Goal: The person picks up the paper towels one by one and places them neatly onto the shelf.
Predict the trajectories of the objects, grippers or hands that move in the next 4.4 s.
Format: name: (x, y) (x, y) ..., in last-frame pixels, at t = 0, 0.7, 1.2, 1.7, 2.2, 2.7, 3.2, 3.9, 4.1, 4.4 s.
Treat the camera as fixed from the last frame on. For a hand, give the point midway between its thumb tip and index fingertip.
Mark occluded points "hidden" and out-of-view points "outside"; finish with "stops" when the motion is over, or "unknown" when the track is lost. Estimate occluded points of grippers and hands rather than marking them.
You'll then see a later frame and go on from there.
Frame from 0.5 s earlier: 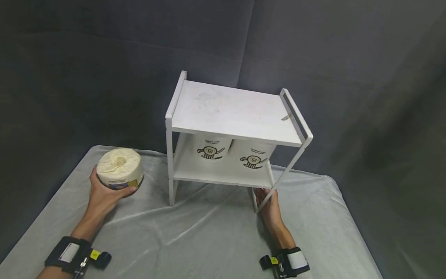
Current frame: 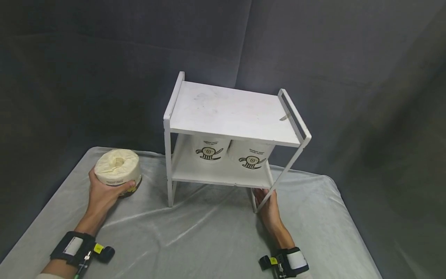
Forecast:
cream wrapped paper towel roll: (118, 171) (118, 172) (116, 175) (112, 181) (106, 186) (98, 190) (102, 189) (124, 181) (137, 181) (153, 178)
left hand: (124, 170) (124, 169) (122, 172) (119, 177) (114, 183) (112, 188) (115, 188) (134, 181) (145, 180) (158, 177)

